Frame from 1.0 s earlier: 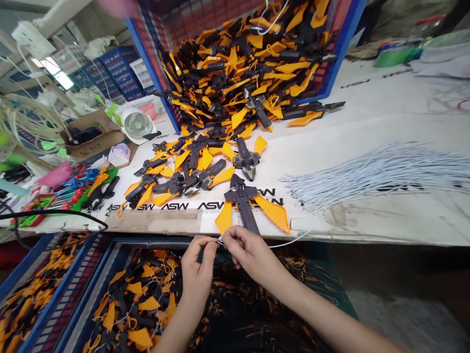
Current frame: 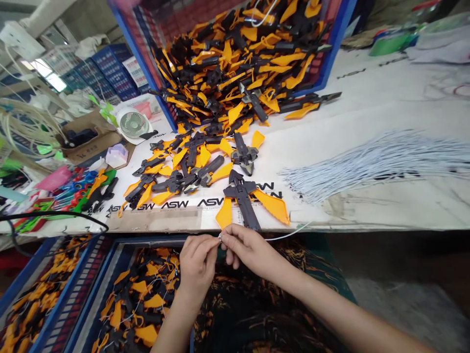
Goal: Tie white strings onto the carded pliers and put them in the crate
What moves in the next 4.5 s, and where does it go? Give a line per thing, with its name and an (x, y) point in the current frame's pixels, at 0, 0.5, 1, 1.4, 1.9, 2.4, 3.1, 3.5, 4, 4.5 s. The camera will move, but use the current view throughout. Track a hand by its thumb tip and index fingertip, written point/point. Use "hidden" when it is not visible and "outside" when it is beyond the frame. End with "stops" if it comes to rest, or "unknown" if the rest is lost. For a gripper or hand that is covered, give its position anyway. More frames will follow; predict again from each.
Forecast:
black and orange plier-shaped toy: (242, 198) (242, 198) (242, 198) (242, 198) (243, 194) (246, 189) (246, 188) (245, 187) (245, 189) (247, 196)
white string: (276, 238) (277, 240) (276, 240) (228, 248) (277, 239) (272, 216) (290, 243) (291, 245) (323, 218) (275, 229)
left hand: (214, 244)/(221, 242) (216, 245)/(215, 248) (213, 246)/(219, 246) (203, 246)/(204, 244) (274, 244)/(272, 229) (275, 221)/(276, 216) (281, 212)/(282, 216) (286, 216)/(284, 217) (281, 218)/(286, 212) (273, 226)/(270, 239)
right hand: (217, 235)/(223, 246) (221, 244)/(225, 251) (225, 243)/(226, 251) (240, 250)/(232, 245) (297, 240)/(288, 240) (267, 258)/(258, 257) (312, 250)/(302, 238) (294, 217)/(287, 218) (365, 197)/(359, 202) (285, 231)/(277, 232)

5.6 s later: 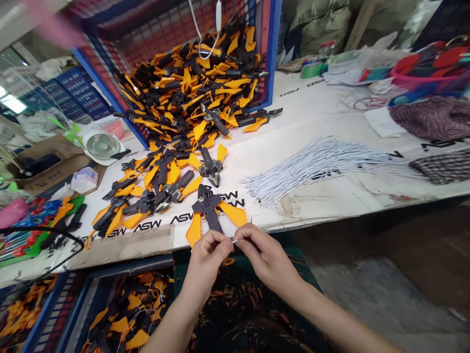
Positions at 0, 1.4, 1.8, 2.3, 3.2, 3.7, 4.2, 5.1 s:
black and orange plier-shaped toy: (209, 209) (209, 209) (209, 209) (209, 209) (212, 214) outside hidden hidden
black and orange plier-shaped toy: (210, 167) (210, 167) (210, 167) (210, 167) (210, 167) (210, 167) (210, 169) (204, 206)
white string: (234, 241) (232, 250) (228, 255) (228, 252) (247, 247) (131, 334) hidden hidden
left hand: (233, 239)/(231, 249) (226, 255)/(232, 253) (221, 254)/(225, 258) (223, 255)/(227, 251) (215, 233)/(206, 215) (108, 349)/(89, 347) (200, 189)/(209, 172) (182, 190)/(196, 197)
right hand: (238, 239)/(237, 246) (232, 249)/(235, 256) (228, 255)/(234, 263) (227, 251)/(233, 259) (272, 193)/(269, 192) (278, 191)/(272, 187) (280, 193)/(276, 187) (272, 196)/(271, 200)

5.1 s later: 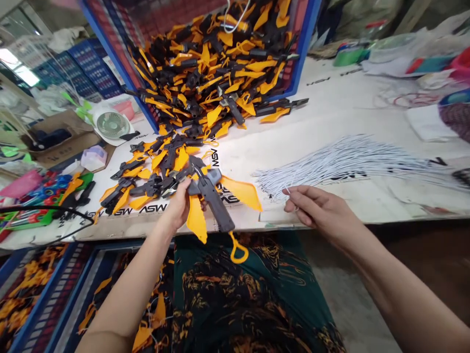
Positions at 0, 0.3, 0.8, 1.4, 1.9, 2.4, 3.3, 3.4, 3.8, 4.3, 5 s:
black and orange plier-shaped toy: (211, 194) (220, 205) (218, 205) (218, 205) (218, 205) (216, 203) (216, 201) (215, 201) (218, 195) stops
white string: (288, 192) (278, 204) (245, 239) (230, 247) (230, 247) (213, 249) (203, 244) (204, 243) (205, 232) (204, 233) (266, 239)
left hand: (190, 176)/(203, 184) (207, 188)/(206, 202) (199, 233)/(203, 229) (233, 255)/(231, 249) (226, 250)/(229, 253) (191, 248)/(200, 254) (199, 242)/(202, 244) (203, 245)/(202, 244) (206, 236)/(203, 232) (208, 234)/(207, 233) (173, 240)/(176, 246)
right hand: (288, 191)/(284, 195) (275, 209)/(276, 209) (249, 240)/(249, 246) (240, 249)/(236, 252) (237, 250)/(229, 250) (232, 250)/(221, 241) (210, 237)/(213, 241) (210, 238)/(212, 240) (211, 226)/(213, 229) (205, 231)/(207, 230) (198, 238)/(190, 226)

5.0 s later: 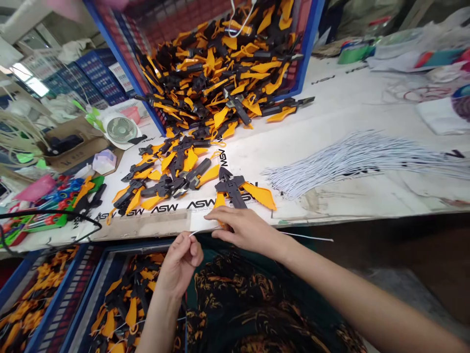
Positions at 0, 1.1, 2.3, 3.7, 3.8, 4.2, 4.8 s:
white string: (283, 233) (282, 227) (219, 205) (274, 232) (275, 231) (278, 228) (268, 222)
left hand: (191, 236)/(193, 242) (220, 207)/(216, 216) (218, 206)/(218, 206) (215, 231)/(214, 227) (219, 234)/(217, 224) (210, 242)/(212, 244) (266, 233)/(267, 212)
right hand: (213, 234)/(205, 223) (221, 207)/(223, 213) (219, 203)/(225, 211) (220, 226)/(224, 232) (220, 226)/(225, 233) (225, 235)/(230, 246) (273, 225)/(266, 226)

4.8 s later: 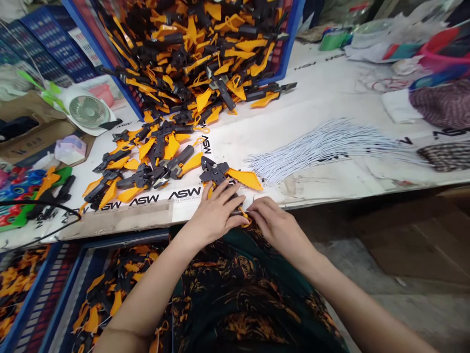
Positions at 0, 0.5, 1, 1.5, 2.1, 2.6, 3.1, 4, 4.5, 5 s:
white string: (248, 210) (242, 211) (238, 204) (257, 193) (277, 177) (239, 186) (235, 183) (231, 184) (228, 190) (229, 189)
left hand: (246, 221)/(247, 200) (228, 197)/(234, 191) (235, 184)/(236, 189) (248, 185)/(247, 191) (238, 181)/(244, 185) (236, 186)/(233, 193) (233, 183)/(235, 183) (228, 181)/(228, 185) (223, 191)/(227, 194) (224, 190)/(228, 192)
right hand: (253, 212)/(247, 214) (255, 218)/(239, 215) (248, 221)/(238, 211) (268, 198)/(258, 191) (314, 151)/(313, 159) (247, 189)/(242, 191) (238, 185)/(235, 189) (234, 183)/(233, 188) (228, 192)/(231, 195) (231, 190)/(232, 196)

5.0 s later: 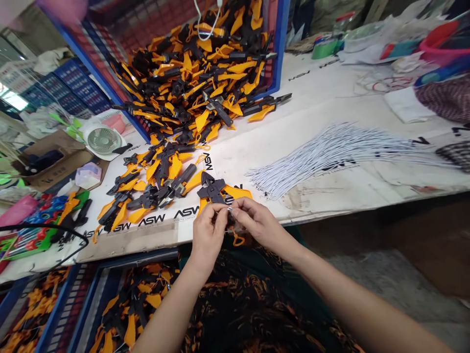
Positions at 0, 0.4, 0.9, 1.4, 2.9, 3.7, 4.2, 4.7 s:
black and orange plier-shaped toy: (179, 182) (179, 182) (179, 182) (179, 182) (179, 182) (179, 182) (201, 190) (217, 182)
white string: (230, 208) (227, 208) (230, 213) (223, 229) hidden hidden hidden hidden
white string: hidden hidden hidden hidden hidden hidden (279, 180) (252, 202)
left hand: (225, 209)/(229, 210) (221, 210)/(226, 210) (228, 217)/(229, 214) (215, 233)/(216, 239) unknown
right hand: (231, 210)/(233, 215) (228, 210)/(231, 215) (230, 211)/(232, 217) (235, 221)/(234, 226) (276, 192)/(269, 187) (276, 185)/(272, 186) (281, 182)/(276, 181) (259, 204)/(249, 203)

